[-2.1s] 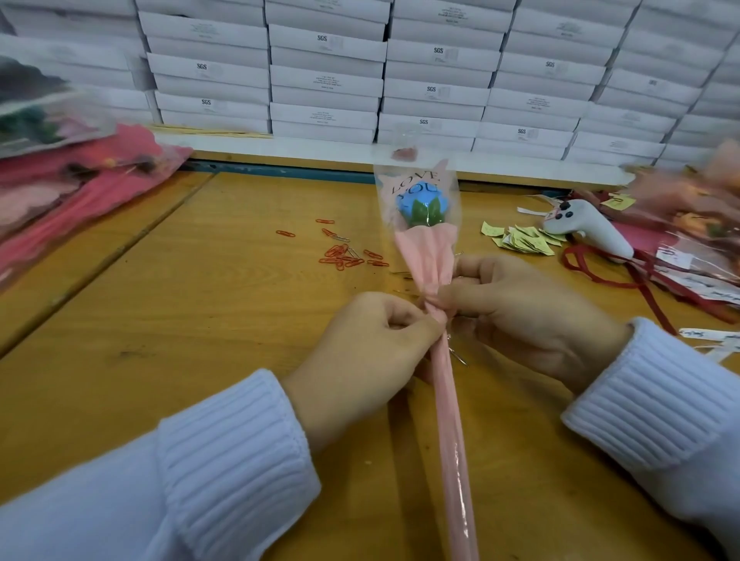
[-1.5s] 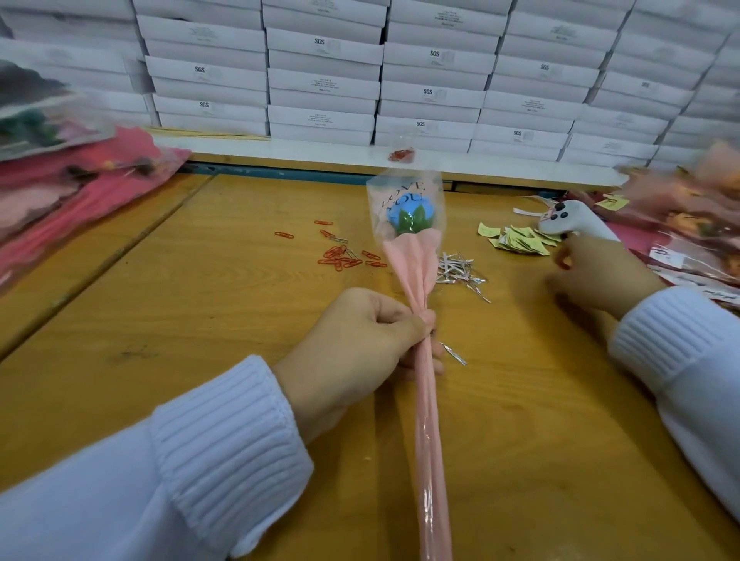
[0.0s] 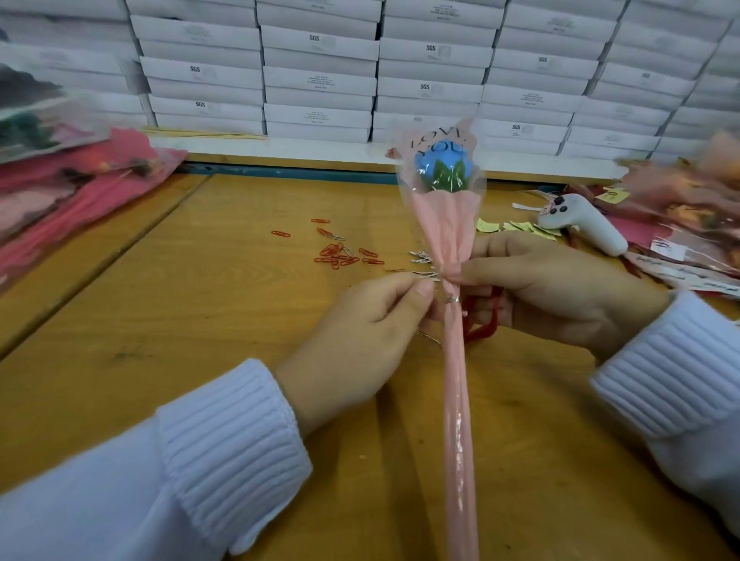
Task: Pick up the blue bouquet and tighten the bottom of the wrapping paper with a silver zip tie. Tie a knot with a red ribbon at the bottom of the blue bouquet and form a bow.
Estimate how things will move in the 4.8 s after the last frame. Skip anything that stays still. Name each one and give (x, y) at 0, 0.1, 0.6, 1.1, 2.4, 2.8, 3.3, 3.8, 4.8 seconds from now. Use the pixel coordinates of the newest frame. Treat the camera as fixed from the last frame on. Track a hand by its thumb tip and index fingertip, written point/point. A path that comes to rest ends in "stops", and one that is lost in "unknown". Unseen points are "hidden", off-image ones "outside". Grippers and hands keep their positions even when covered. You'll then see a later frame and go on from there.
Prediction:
blue rose bouquet in pink wrapping: (452, 307) (461, 303) (458, 308) (435, 310) (437, 312) (475, 310) (453, 318) (407, 326) (411, 328)
red ribbon: (486, 322) (492, 318) (486, 326) (464, 328) (428, 321) (429, 294) (426, 319) (435, 327) (441, 326)
left hand: (435, 283)/(448, 318) (429, 302)/(432, 322) (418, 261)/(431, 241) (432, 295)/(450, 269) (409, 287)/(404, 271) (368, 266)/(346, 295) (414, 295)/(402, 288) (438, 323)/(419, 311) (419, 296)/(416, 304)
right hand: (444, 284)/(444, 294) (453, 273)/(463, 286) (449, 281)/(446, 293) (438, 285)/(422, 293) (434, 280)/(411, 283) (453, 272)/(458, 292) (431, 286)/(431, 306) (445, 321)/(429, 309) (494, 280)/(506, 288)

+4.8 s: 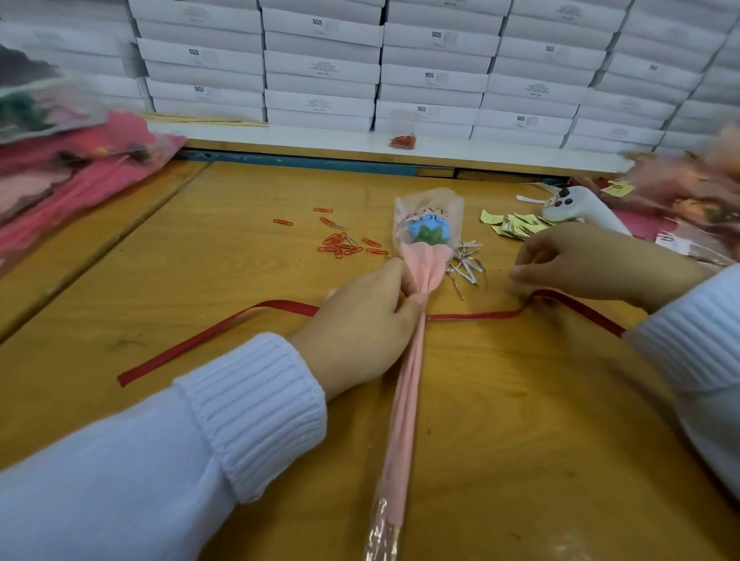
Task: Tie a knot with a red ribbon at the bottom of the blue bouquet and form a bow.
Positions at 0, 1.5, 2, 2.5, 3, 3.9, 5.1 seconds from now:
blue rose bouquet in pink wrapping: (417, 318) (426, 317) (426, 317) (426, 317) (426, 317) (419, 318) (440, 321)
red ribbon: (445, 317) (438, 308) (453, 296) (439, 283) (421, 314) (420, 311) (431, 321)
left hand: (426, 286)/(422, 294) (413, 285)/(400, 308) (406, 283)/(425, 287) (418, 295)/(436, 277) (424, 300)/(437, 298) (426, 297)/(416, 296) (435, 309)/(446, 313)
right hand: (500, 271)/(511, 280) (445, 299)/(441, 317) (458, 303)/(433, 297) (435, 276)/(422, 275) (424, 294)/(425, 271) (424, 300)/(418, 289) (432, 290)/(426, 291)

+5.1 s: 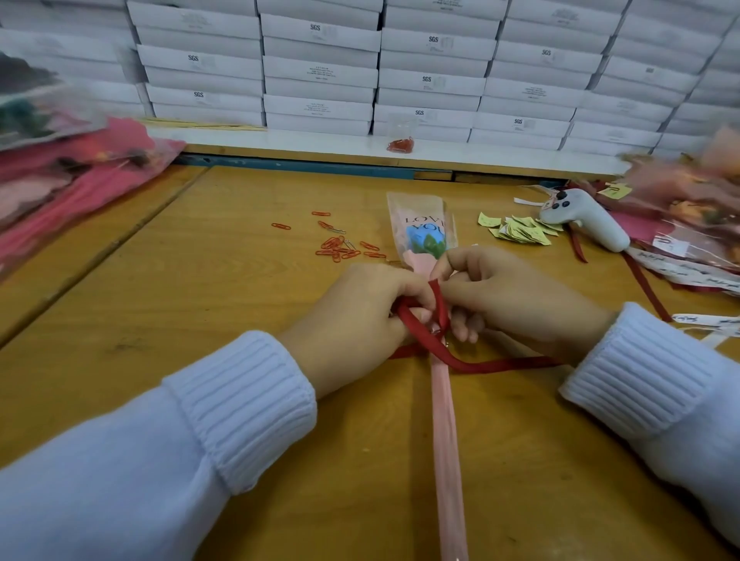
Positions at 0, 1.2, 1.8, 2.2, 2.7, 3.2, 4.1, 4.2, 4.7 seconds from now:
blue rose bouquet in pink wrapping: (437, 324) (424, 318) (412, 318) (399, 314) (410, 317) (417, 318) stops
red ribbon: (428, 324) (421, 305) (420, 304) (414, 291) (413, 304) (415, 304) (417, 311) stops
left hand: (432, 313)/(442, 317) (419, 284)/(413, 274) (416, 274)/(418, 273) (402, 272)/(407, 273) (412, 275)/(412, 275) (410, 280)/(411, 274) (387, 309)/(415, 295) (387, 315)/(418, 304) (406, 322)/(404, 320)
right hand: (428, 293)/(423, 294) (416, 297)/(424, 294) (443, 264)/(450, 270) (482, 274)/(489, 298) (419, 299)/(420, 294) (407, 287)/(416, 289) (422, 296)/(438, 316) (420, 289)/(434, 314) (414, 303)/(427, 322)

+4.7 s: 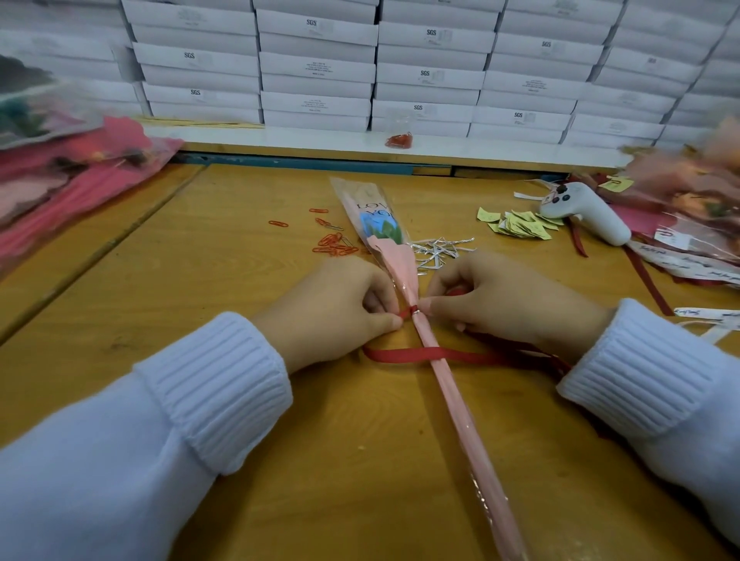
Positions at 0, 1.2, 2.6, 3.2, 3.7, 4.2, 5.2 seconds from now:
blue rose bouquet in pink wrapping: (417, 315) (402, 324) stops
red ribbon: (414, 312) (402, 310) (418, 313) (416, 312) (399, 305) (398, 313) (403, 314)
left hand: (404, 318)/(401, 316) (403, 264)/(415, 278) (420, 308)/(438, 287) (424, 308)/(434, 297) (405, 284)/(407, 285) (415, 286)/(418, 283) (397, 300)/(411, 295)
right hand: (412, 299)/(424, 318) (406, 302)/(412, 309) (422, 263)/(424, 279) (421, 325)/(408, 294) (412, 304)/(412, 310) (398, 317)/(403, 303) (402, 314)/(402, 318)

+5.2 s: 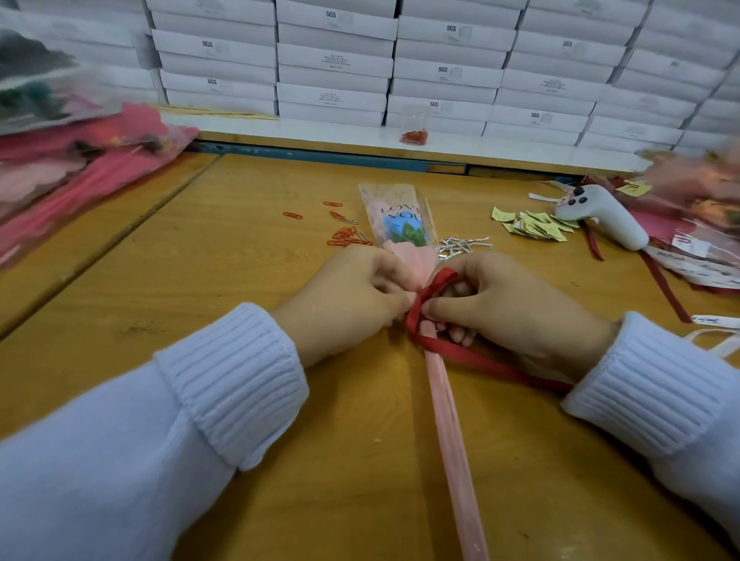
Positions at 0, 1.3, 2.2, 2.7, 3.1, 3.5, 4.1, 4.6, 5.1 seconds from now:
red ribbon: (419, 310) (416, 307) (417, 322) (419, 323) (417, 322) (414, 321) (420, 320) (426, 325) (415, 328)
left hand: (413, 296)/(428, 290) (394, 273)/(392, 286) (418, 301)/(426, 281) (413, 321)/(430, 284) (411, 312)/(417, 290) (408, 298)/(416, 288) (428, 276)/(412, 283) (434, 299)/(424, 299) (429, 303)/(423, 313)
right hand: (418, 310)/(417, 314) (444, 314)/(454, 331) (422, 294)/(432, 306) (424, 289)/(426, 302) (422, 287)/(425, 300) (421, 291)/(425, 304) (419, 293)/(423, 299) (427, 306)/(419, 306) (423, 330)/(416, 314)

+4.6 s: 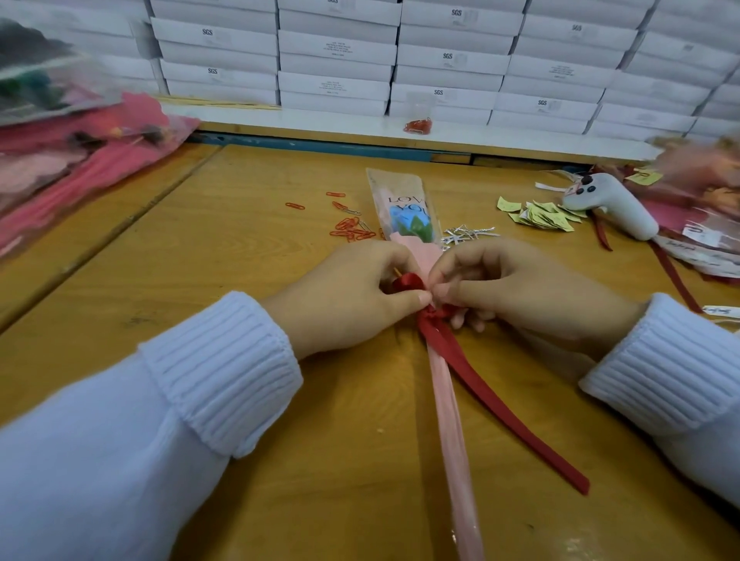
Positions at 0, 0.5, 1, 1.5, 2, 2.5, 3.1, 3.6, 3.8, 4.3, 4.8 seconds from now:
blue rose bouquet in pink wrapping: (430, 315) (419, 316) (399, 315) (411, 313) (417, 315) (425, 303) (513, 305) (507, 420) (513, 464) (543, 442) (585, 495)
red ribbon: (430, 316) (419, 319) (402, 316) (412, 315) (419, 319) (423, 302) (521, 320) (561, 498) (570, 505) (596, 524) hidden
left hand: (438, 289)/(428, 289) (433, 293)/(427, 304) (400, 296)/(399, 312) (413, 291)/(405, 312) (415, 301)/(404, 323) (422, 279)/(415, 302) (420, 184)/(420, 265) (372, 223)/(371, 215) (385, 229)/(374, 213) (356, 224)/(352, 215) (388, 252)/(389, 259)
right hand: (431, 297)/(423, 296) (427, 320)/(420, 305) (440, 313)/(448, 297) (416, 299)/(413, 308) (416, 307)/(429, 322) (423, 274)/(429, 306) (530, 298)/(479, 287) (450, 293)/(478, 308) (444, 315)/(472, 322) (478, 327)/(473, 307) (511, 324)/(510, 338)

